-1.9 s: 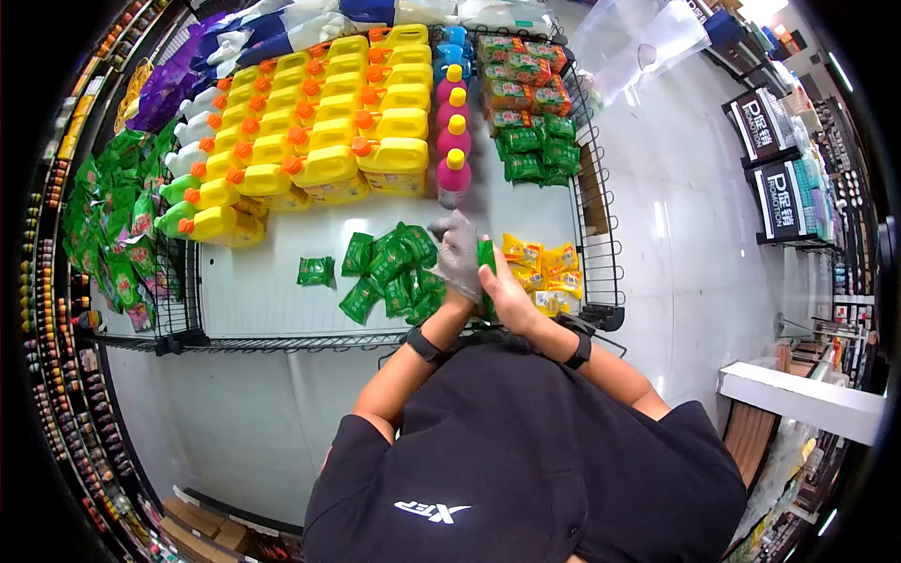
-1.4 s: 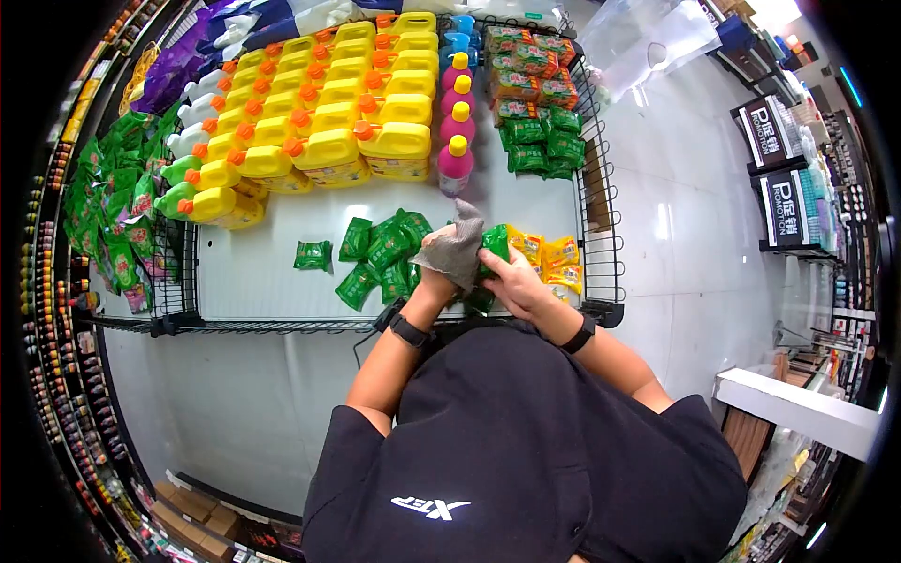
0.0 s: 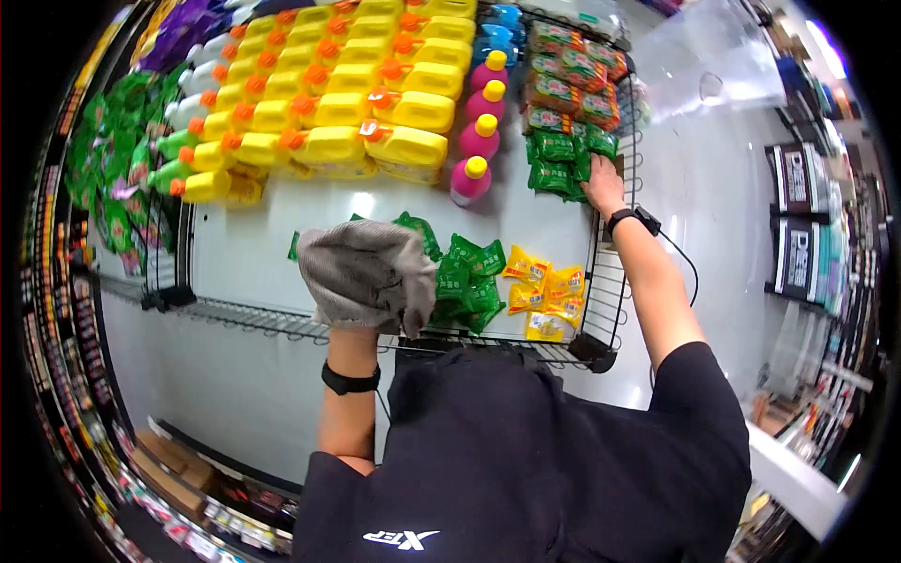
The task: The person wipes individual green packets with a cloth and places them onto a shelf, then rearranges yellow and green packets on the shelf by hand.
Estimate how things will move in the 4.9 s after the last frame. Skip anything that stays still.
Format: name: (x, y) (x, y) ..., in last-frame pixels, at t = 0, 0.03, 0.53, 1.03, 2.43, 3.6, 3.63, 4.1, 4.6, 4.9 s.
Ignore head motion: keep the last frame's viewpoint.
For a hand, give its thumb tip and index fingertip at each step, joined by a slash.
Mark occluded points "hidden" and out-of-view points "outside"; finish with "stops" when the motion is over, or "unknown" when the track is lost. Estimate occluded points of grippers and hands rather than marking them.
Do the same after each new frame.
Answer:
gray cloth: (369, 276) (371, 276) (447, 276) (462, 294) (372, 268) (369, 233) (375, 231) (433, 261) (465, 298) (463, 302)
green packet: (587, 167) (586, 167) (510, 337) (527, 371) (429, 315) hidden hidden hidden hidden hidden
green packet: hidden hidden (589, 181) (589, 181) (589, 181) (589, 181) (589, 181) (593, 182) (506, 296) (508, 322)
left hand: (360, 245)/(384, 228) (352, 247)/(378, 226) (465, 264)/(494, 242) (495, 272)/(487, 283) (344, 233)/(372, 249) (358, 190)/(392, 194) (362, 190)/(396, 195) (400, 218)/(436, 218) (491, 280)/(509, 258) (491, 278)/(506, 278)
right hand: (588, 183)/(594, 155) (588, 182)/(593, 154) (488, 312)/(479, 278) (508, 331)/(521, 281) (414, 309)/(421, 269) (473, 239)/(474, 230) (478, 238)/(480, 229) (569, 184)/(567, 169) (517, 318)/(516, 282) (509, 333)/(519, 292)

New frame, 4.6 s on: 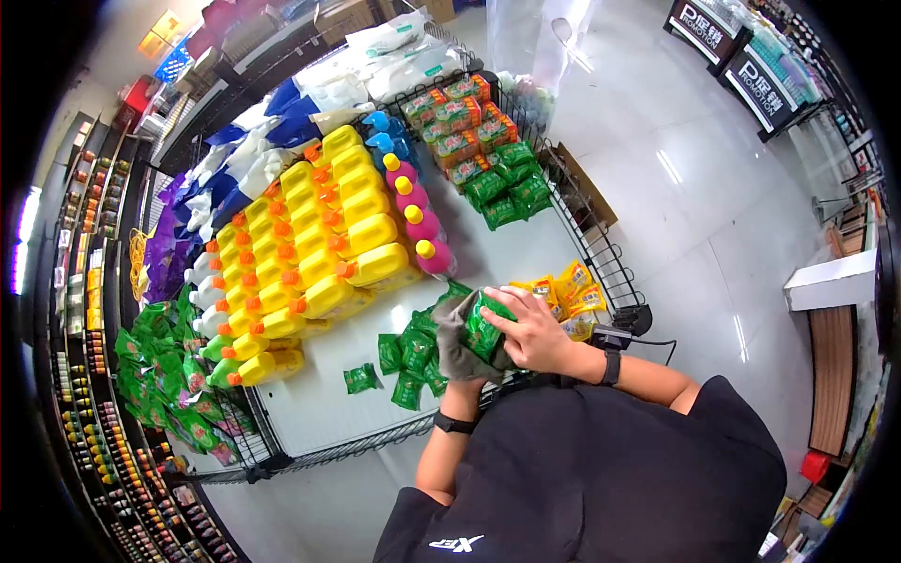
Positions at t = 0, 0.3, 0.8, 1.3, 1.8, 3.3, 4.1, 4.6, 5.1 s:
gray cloth: (459, 345) (464, 350) (469, 326) (405, 369) (334, 444) (392, 359) (424, 314) (453, 356) (453, 368)
green packet: (486, 325) (499, 342) (487, 348) (478, 352) (458, 313) hidden hidden hidden hidden
green packet: (500, 213) (500, 213) (500, 213) (500, 213) (500, 213) (492, 232) (515, 275) (479, 361) (484, 361)
left hand: (466, 321)/(476, 297) (468, 320)/(488, 312) (473, 330)/(474, 321) (380, 358)/(396, 355) (311, 455)/(308, 430) (408, 363)/(403, 345) (423, 340)/(428, 321) (473, 356)/(469, 329) (455, 353)/(464, 346)
right hand: (511, 336)/(488, 311) (500, 351)/(492, 316) (480, 375)/(472, 340) (489, 347)/(489, 328) (458, 321)/(459, 300) (507, 261)/(508, 251) (528, 278)/(526, 279) (491, 362)/(482, 354) (476, 387)/(472, 340)

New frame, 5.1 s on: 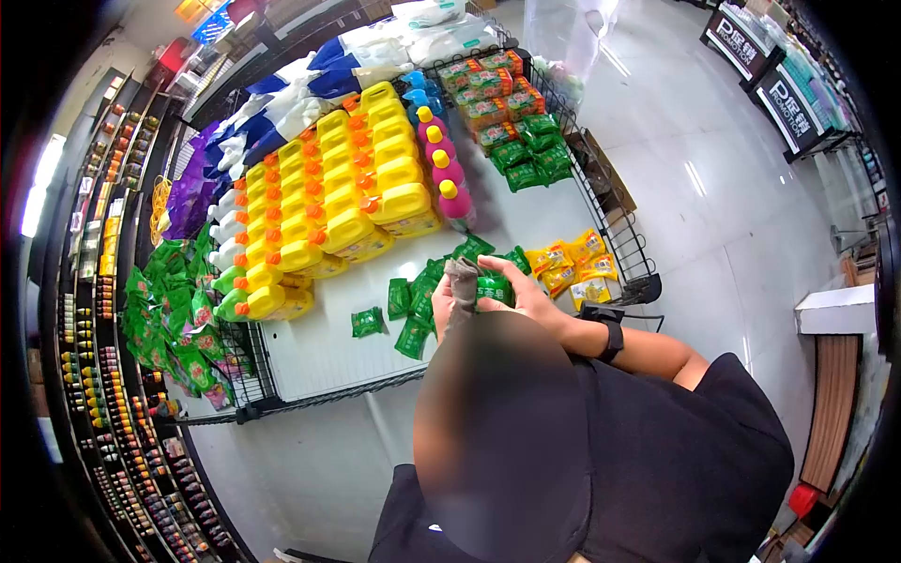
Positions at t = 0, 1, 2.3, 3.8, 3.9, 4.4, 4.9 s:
gray cloth: (462, 287) (430, 321) (437, 244) (488, 318) (496, 313) (444, 337) (436, 362)
green packet: (493, 289) (476, 309) hidden hidden hidden hidden hidden
green packet: (522, 176) (522, 176) (521, 208) hidden hidden (494, 295) (509, 218)
left hand: (466, 270)/(475, 268) (413, 321)/(417, 320) (495, 267)/(444, 193) (492, 289)/(467, 274) (500, 293)/(482, 272) (473, 312)/(450, 297) (377, 357)/(417, 351)
right hand: (482, 304)/(483, 260) (485, 303)/(482, 297) (523, 225)/(526, 207) (530, 321)/(492, 263) (532, 326)/(493, 258) (522, 288)/(509, 279) (511, 232)/(504, 214)

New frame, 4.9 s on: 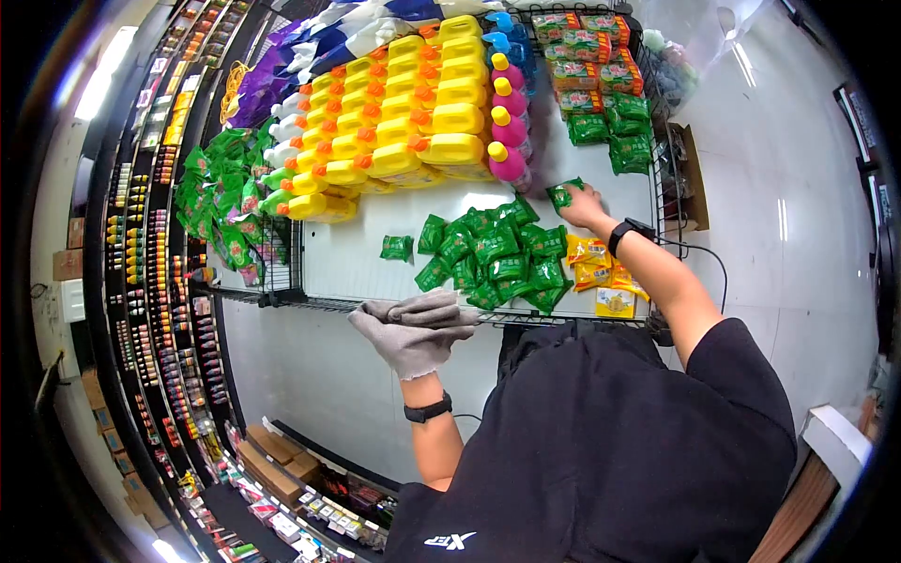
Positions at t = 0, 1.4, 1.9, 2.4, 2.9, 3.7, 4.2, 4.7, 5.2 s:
gray cloth: (414, 331) (425, 332) (454, 312) (486, 305) (512, 296) (480, 340) (480, 324) (488, 311) (484, 304)
green packet: (631, 152) (618, 156) (558, 221) (521, 273) (536, 237) (549, 203) (524, 216) (531, 214) (531, 214)
green packet: hidden hidden (628, 166) (628, 166) (628, 166) (628, 166) (628, 166) (624, 161) (536, 242)
left hand: (365, 308)/(398, 317) (396, 305)/(407, 316) (433, 281)/(447, 284) (516, 291)/(518, 270) (535, 295)/(533, 281) (507, 334)/(504, 316) (504, 321)/(482, 301) (483, 289)/(488, 287) (515, 305)/(497, 278)
right hand: (561, 209)/(562, 187) (621, 175)/(617, 149) (563, 237)/(558, 232) (523, 302)/(515, 247) (530, 324)/(526, 284) (553, 208)/(558, 202) (528, 237)/(530, 217) (619, 177)/(630, 151) (552, 257)/(549, 239)

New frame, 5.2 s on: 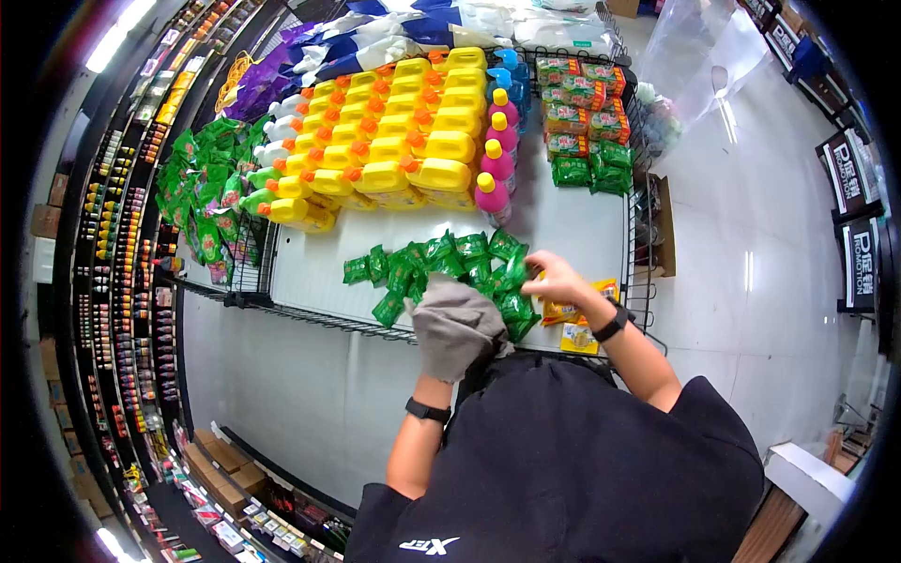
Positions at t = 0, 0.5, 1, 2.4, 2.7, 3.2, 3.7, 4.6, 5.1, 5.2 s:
gray cloth: (458, 327) (465, 330) (410, 319) (431, 250) (434, 253) (451, 288) (407, 316) (317, 346) (387, 326) (402, 322)
green packet: (514, 272) (502, 319) (435, 315) hidden hidden hidden hidden hidden hidden hidden
green packet: hidden (607, 179) (607, 179) (590, 166) (567, 183) (473, 287) (415, 308) (387, 298) (460, 241) (496, 244)
left hand: (488, 330)/(473, 303) (496, 332)/(494, 314) (425, 307)/(424, 304) (434, 245)/(449, 218) (449, 255)/(452, 224) (479, 279)/(496, 274) (430, 318)/(433, 300) (286, 334)/(307, 342) (391, 367)/(388, 348) (401, 359)/(400, 340)
right hand: (526, 288)/(524, 271) (501, 336)/(504, 297) (451, 320)/(450, 294) (579, 167)/(580, 175) (564, 199)/(564, 201) (490, 310)/(499, 315) (427, 323)/(435, 320) (418, 295)/(421, 294) (469, 233)/(478, 231) (505, 230)/(506, 231)

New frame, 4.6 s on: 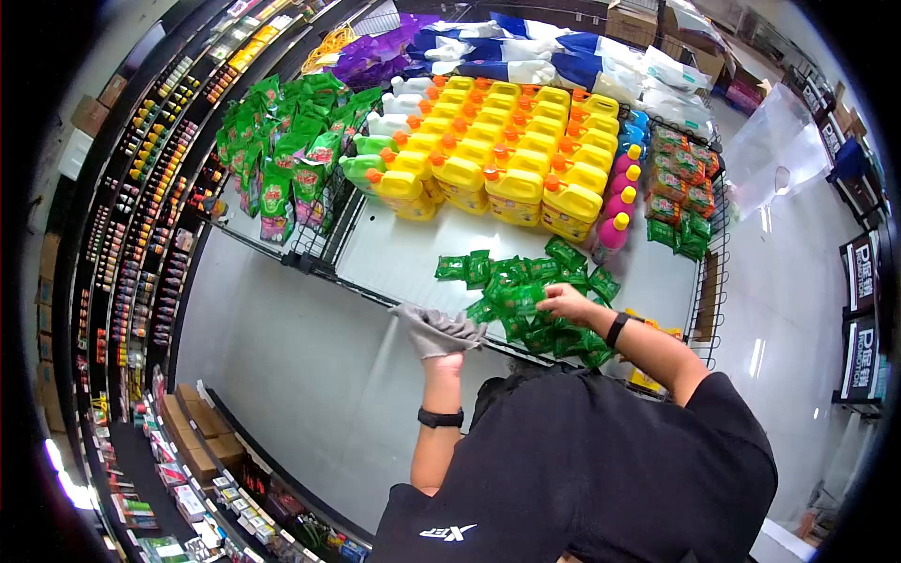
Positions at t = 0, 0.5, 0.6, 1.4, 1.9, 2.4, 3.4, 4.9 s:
gray cloth: (441, 329) (518, 325) (529, 325) (576, 302) (559, 308) (584, 320) (525, 284) (589, 292)
green packet: (522, 298) (573, 268) (600, 279) hidden hidden hidden hidden hidden
green packet: (695, 225) (695, 225) (695, 225) (699, 224) (658, 297) (631, 304) (557, 295) hidden
green packet: hidden hidden hidden hidden (689, 280) (686, 282) (686, 282) (651, 279)
left hand: (403, 308)/(430, 323) (518, 366)/(511, 347) (526, 360)/(520, 343) (555, 343)/(565, 324) (541, 346)/(549, 323) (596, 329)/(605, 304) (519, 276)/(520, 268) (590, 280)/(586, 271)
right hand: (536, 305)/(538, 305) (578, 261)/(582, 262) (607, 267)/(605, 268) (687, 223)/(691, 226) (657, 292)/(667, 285) (620, 310)/(641, 296) (566, 310)/(570, 301) (653, 271)/(654, 280)

